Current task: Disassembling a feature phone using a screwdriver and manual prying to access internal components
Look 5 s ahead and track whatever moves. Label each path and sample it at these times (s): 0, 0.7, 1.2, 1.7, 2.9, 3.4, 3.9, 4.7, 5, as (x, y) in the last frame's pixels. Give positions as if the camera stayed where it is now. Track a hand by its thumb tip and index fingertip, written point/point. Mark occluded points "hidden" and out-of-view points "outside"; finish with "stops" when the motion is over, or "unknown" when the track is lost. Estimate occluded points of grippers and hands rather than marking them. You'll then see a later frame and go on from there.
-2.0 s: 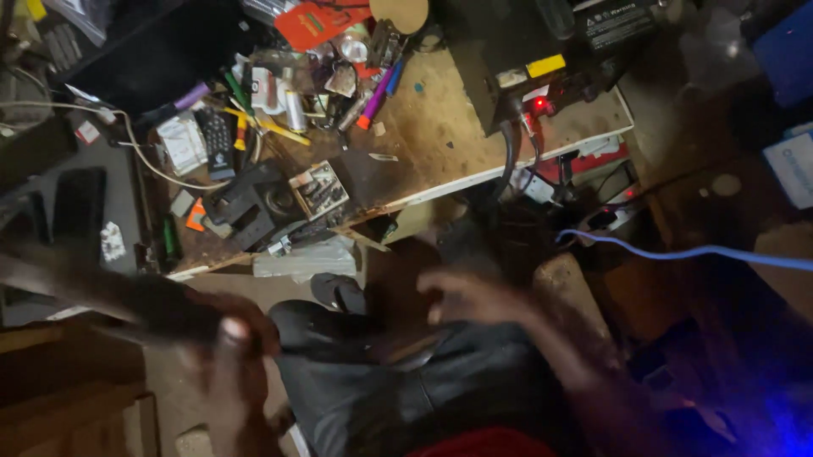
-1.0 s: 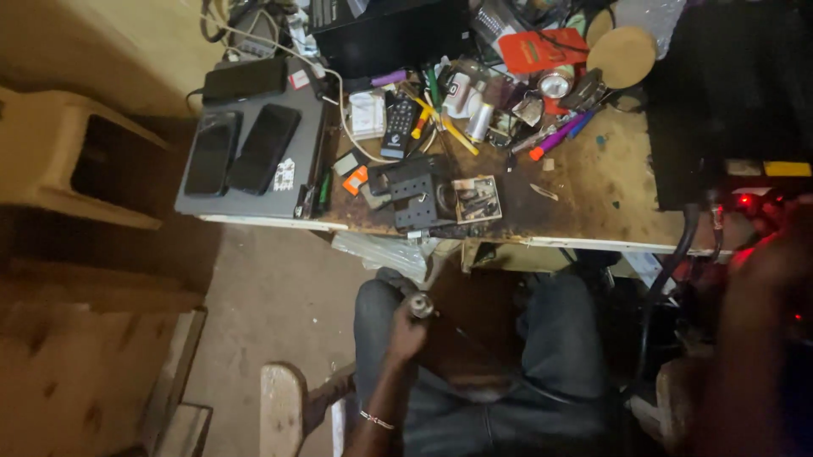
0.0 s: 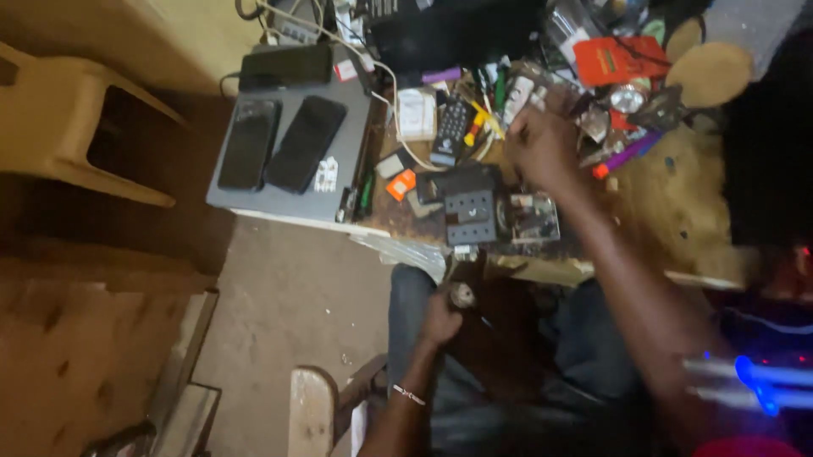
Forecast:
hot air gun handpiece with metal nozzle: (460, 297) (461, 286) (464, 276) (459, 274) stops
black tweezers: (549, 191) (629, 244) (592, 352) (582, 267) (608, 226) (605, 227) stops
left hand: (460, 308)/(465, 291) (456, 300)/(463, 276) (470, 287)/(469, 267) (465, 286)/(463, 262) (479, 278)/(465, 264) stops
right hand: (506, 136)/(513, 131) (641, 260)/(653, 255) (600, 354)/(600, 351) (593, 307)/(596, 268) (609, 232)/(610, 231) stops

